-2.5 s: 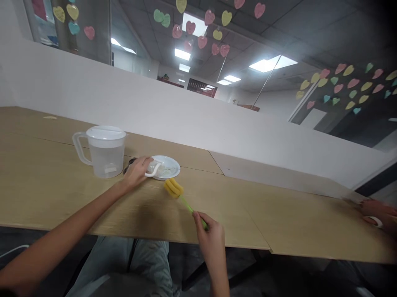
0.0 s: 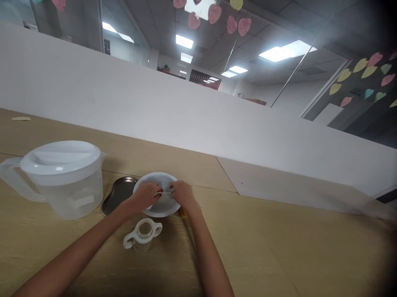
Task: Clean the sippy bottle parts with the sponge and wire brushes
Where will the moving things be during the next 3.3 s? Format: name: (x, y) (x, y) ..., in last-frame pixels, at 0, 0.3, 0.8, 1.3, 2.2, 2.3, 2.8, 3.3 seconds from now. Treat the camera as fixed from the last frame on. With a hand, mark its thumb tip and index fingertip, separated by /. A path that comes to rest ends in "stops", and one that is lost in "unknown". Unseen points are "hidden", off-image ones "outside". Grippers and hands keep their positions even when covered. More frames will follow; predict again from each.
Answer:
yellow sponge brush with green handle: (187, 226) (187, 226) (187, 226) (187, 226) (187, 226) (187, 226) (187, 226) (192, 239)
left hand: (161, 193)/(162, 195) (163, 196)/(165, 195) (159, 192)/(160, 194) (156, 193)/(156, 195) (147, 200)/(154, 194) (150, 199)/(156, 194) (161, 201)/(165, 200) (159, 182)/(163, 184)
right hand: (175, 191)/(171, 189) (180, 191)/(176, 189) (181, 190)/(177, 188) (180, 191)/(175, 189) (183, 193)/(178, 188) (182, 192)/(178, 187) (205, 198)/(203, 201) (199, 252)/(193, 248)

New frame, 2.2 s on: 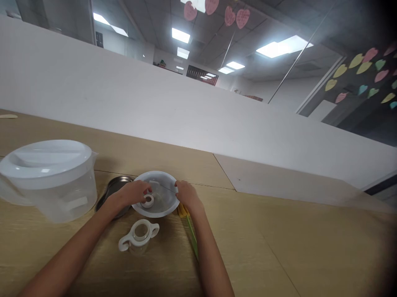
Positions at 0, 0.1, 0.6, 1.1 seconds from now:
yellow sponge brush with green handle: (189, 229) (189, 229) (189, 229) (190, 240)
left hand: (144, 200)/(151, 194) (146, 199)/(153, 193) (158, 200)/(163, 199) (156, 182)/(159, 183)
right hand: (180, 192)/(176, 187) (180, 191)/(176, 186) (203, 196)/(201, 200) (197, 251)/(191, 247)

